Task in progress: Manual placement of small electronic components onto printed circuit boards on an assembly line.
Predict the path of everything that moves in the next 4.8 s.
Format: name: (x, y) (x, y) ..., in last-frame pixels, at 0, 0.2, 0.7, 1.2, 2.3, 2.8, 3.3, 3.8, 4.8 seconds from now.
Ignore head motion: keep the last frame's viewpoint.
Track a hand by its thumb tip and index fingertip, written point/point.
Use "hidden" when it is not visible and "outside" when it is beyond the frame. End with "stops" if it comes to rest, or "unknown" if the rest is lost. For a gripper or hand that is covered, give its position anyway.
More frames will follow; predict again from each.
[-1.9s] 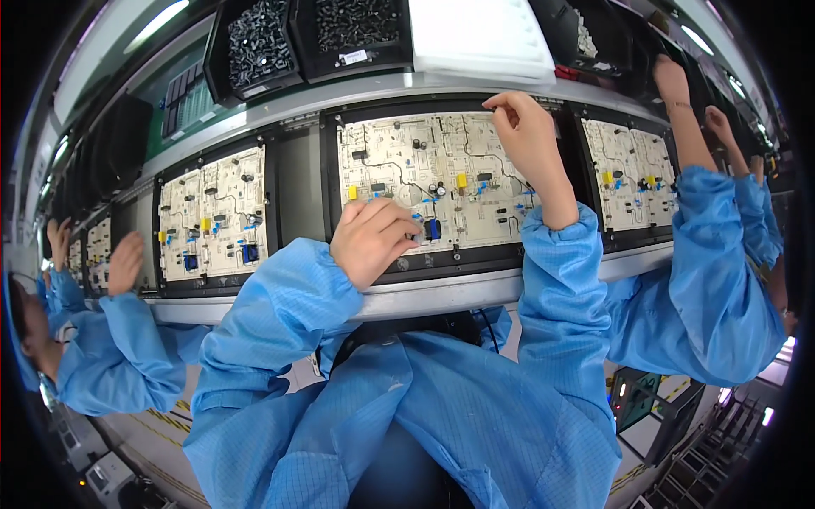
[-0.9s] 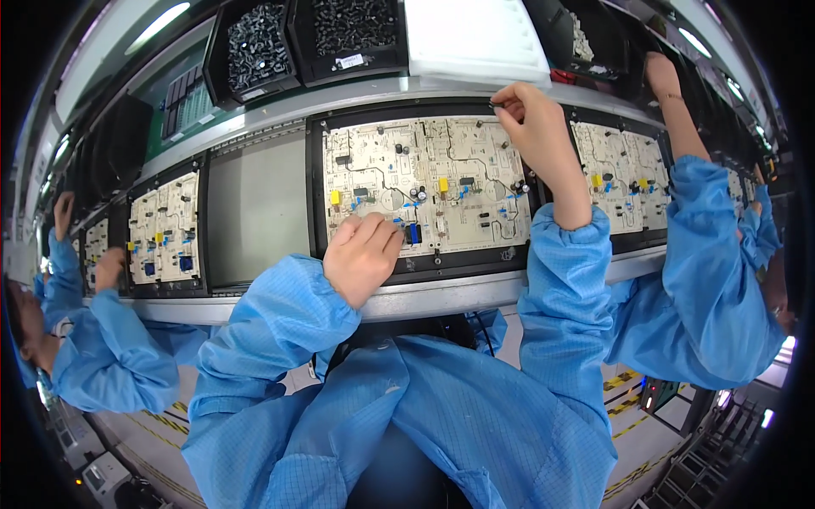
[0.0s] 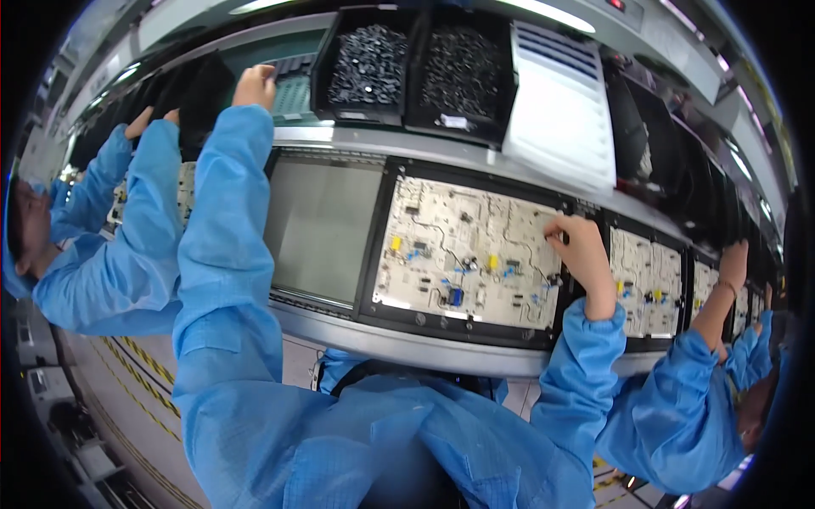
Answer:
small black capacitor: (549, 235) (547, 235) (553, 209) hidden (526, 207) stops
black rectangular component: hidden hidden (295, 66) (316, 84) (502, 220) (494, 225) stops
blue and black transformer: hidden hidden hidden hidden (528, 44) (541, 50) (604, 255) (565, 349) (550, 302)
left hand: (268, 79)/(269, 70) (280, 84)/(282, 74) (284, 70)/(284, 67) (316, 92)/(312, 82) (493, 226)/(494, 222) (488, 232)/(491, 223) (491, 117)/(490, 105) (466, 93)/(450, 83) (491, 95)/(489, 83)
right hand: (553, 241)/(550, 231) (554, 241)/(552, 232) (555, 216)/(556, 204) (536, 47)/(534, 42) (524, 52)/(532, 41) (543, 44)/(550, 43) (594, 257)/(602, 238) (550, 355)/(565, 335) (549, 313)/(551, 289)

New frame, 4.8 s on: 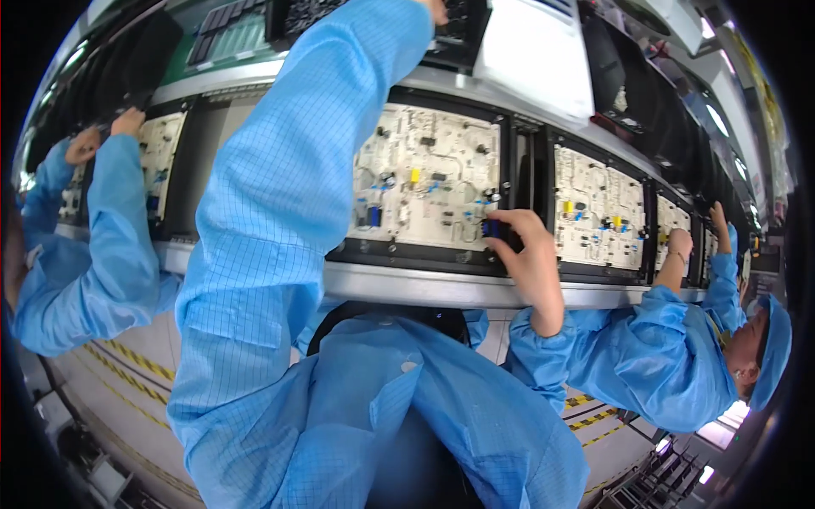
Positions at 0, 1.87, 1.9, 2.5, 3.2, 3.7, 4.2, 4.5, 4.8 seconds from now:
small black capacitor: hidden (431, 162) (428, 159) (425, 142) (258, 95) (268, 94) (291, 95) stops
left hand: (432, 22)/(431, 11) (422, 169)/(433, 160) (420, 166)/(430, 158) (410, 143)/(407, 141) (260, 101)/(254, 96) (266, 101)/(259, 93) (290, 103)/(283, 96) stops
right hand: (494, 241)/(494, 214) (459, 32)/(453, 24) (458, 33)/(454, 27) outside (371, 9)/(368, 3) (489, 213)/(484, 200) (478, 243)/(479, 227) (476, 241)/(477, 227) (486, 242)/(487, 216)

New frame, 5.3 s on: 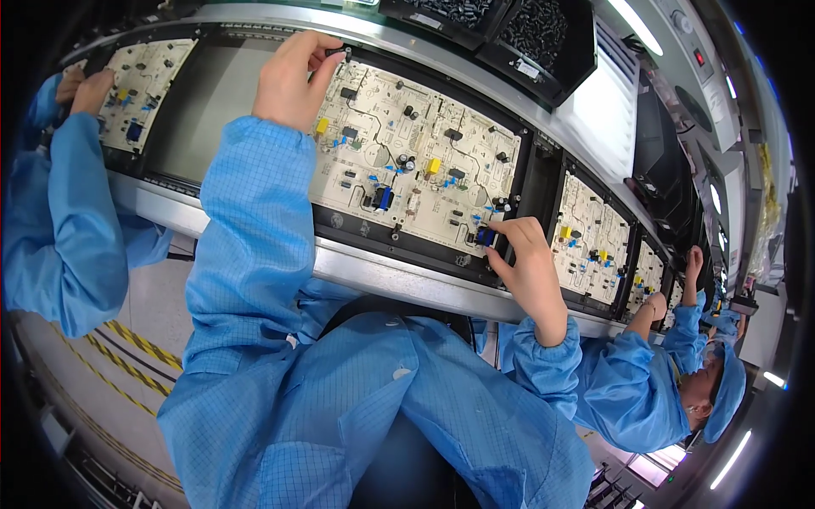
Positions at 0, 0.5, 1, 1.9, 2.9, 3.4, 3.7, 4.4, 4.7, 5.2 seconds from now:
small black capacitor: (344, 50) (348, 49) (352, 46) (461, 118) (542, 195) (565, 222) (554, 238) (554, 239) (558, 238) (569, 230)
small black capacitor: hidden hidden (523, 36) (627, 141) (604, 190) (589, 203) (586, 208) (585, 214) (586, 215) hidden
left hand: (338, 57)/(332, 46) (342, 59)/(340, 46) (340, 53)/(350, 37) (456, 130)/(459, 114) (571, 276)/(580, 266) (556, 234)/(565, 223) (547, 242)/(554, 234) (546, 243)/(557, 235) (550, 243)/(561, 235) (561, 231)/(565, 210)
right hand: (494, 251)/(497, 226) (494, 249)/(498, 223) (529, 41)/(523, 35) (629, 142)/(625, 138) (607, 192)/(607, 185) (592, 208)/(593, 201) (591, 213)/(590, 207) (589, 216)/(590, 210) (588, 218)/(590, 213) (574, 241)/(579, 230)

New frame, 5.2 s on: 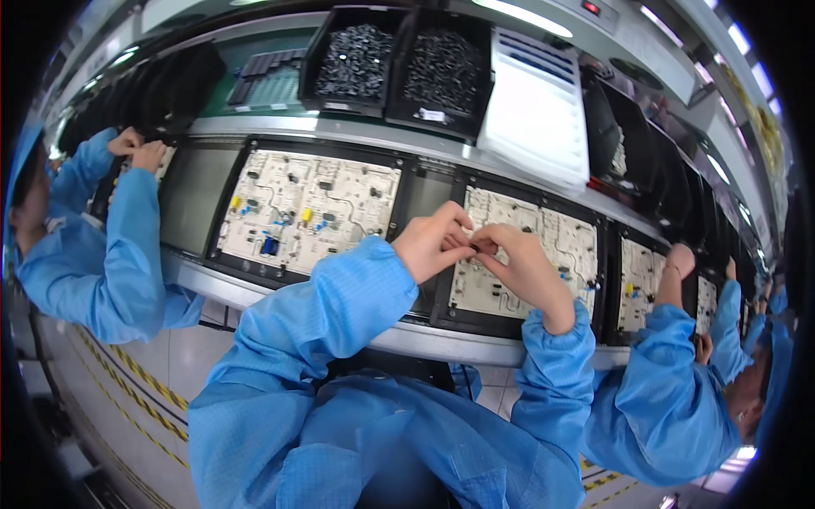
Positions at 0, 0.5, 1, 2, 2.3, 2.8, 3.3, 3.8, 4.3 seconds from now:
small black capacitor: (472, 247) (580, 233) (590, 235) (588, 245) (586, 241) (585, 242) hidden hidden hidden
black rectangular component: hidden hidden (272, 62) (293, 64) (421, 184) (482, 211) (479, 213) stops
left hand: (466, 252)/(464, 227) (275, 85)/(279, 79) (265, 74)/(266, 62) (289, 69)/(288, 60) (411, 190)/(414, 172) (480, 212)/(483, 206) (470, 215)/(480, 208) stops
right hand: (480, 258)/(479, 243) (581, 237)/(589, 235) (590, 244)/(594, 240) (591, 248)/(592, 241) (589, 246)/(590, 239) (589, 247)/(589, 239) (573, 145)/(574, 133) (543, 85)/(549, 73) (543, 87)/(552, 77)

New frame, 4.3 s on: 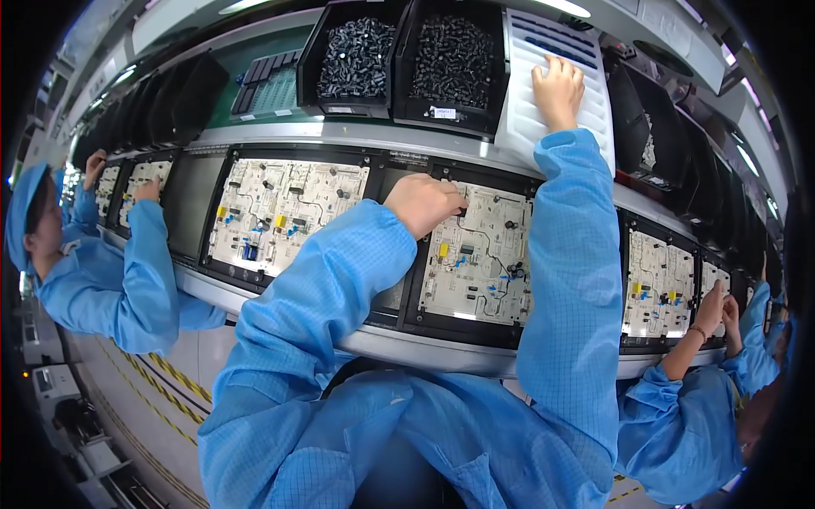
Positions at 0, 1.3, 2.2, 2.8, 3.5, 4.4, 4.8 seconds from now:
blue and black transformer: hidden (537, 45) (605, 82) (515, 343) (512, 316) (502, 299) (500, 304)
small black capacitor: hidden hidden hidden (469, 201) (472, 205) (462, 187) (458, 215)
left hand: (456, 214)/(460, 204) (376, 96)/(372, 91) (385, 90)/(375, 87) (462, 197)/(468, 199) (464, 206)/(476, 203) (458, 187)/(474, 173) (452, 226)/(462, 210)
right hand: (537, 67)/(548, 55) (532, 49)/(537, 43) (612, 86)/(594, 73) (509, 363)/(511, 324) (514, 330)/(519, 308) (508, 315)/(506, 289) (584, 135)/(584, 115)

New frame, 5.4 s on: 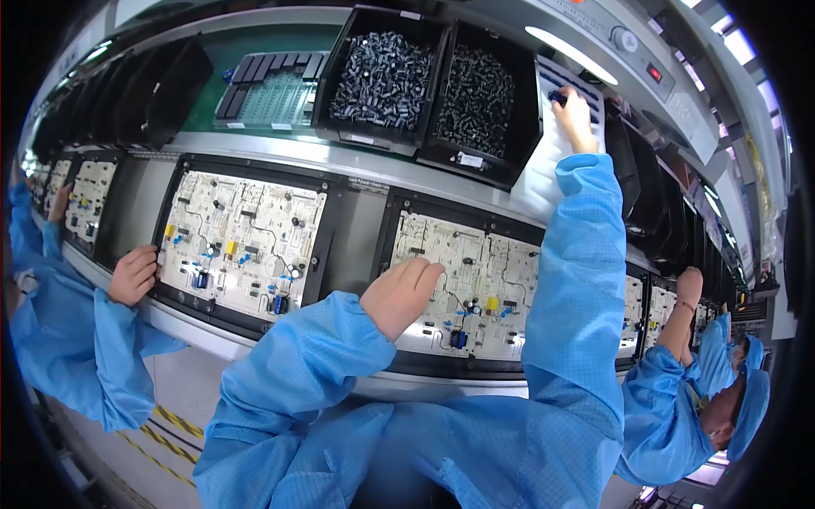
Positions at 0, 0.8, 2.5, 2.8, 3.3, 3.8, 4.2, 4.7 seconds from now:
small black capacitor: (433, 296) (438, 339) (442, 339) (445, 339) hidden hidden hidden hidden
blue and black transformer: hidden hidden hidden hidden hidden (633, 122) (585, 293) (558, 355)
left hand: (422, 289)/(439, 267) (433, 346)/(443, 334) (433, 345)/(443, 333) (435, 346)/(446, 333) (436, 347)/(448, 334) (452, 331)/(458, 314) (403, 118)/(398, 106) (417, 112)/(430, 96)
right hand: (555, 99)/(561, 91) (573, 97)/(579, 94) (585, 103)/(590, 103) (587, 104)/(592, 105) (590, 105)/(595, 104) (631, 121)/(625, 114) (577, 304)/(586, 275) (553, 362)/(563, 345)

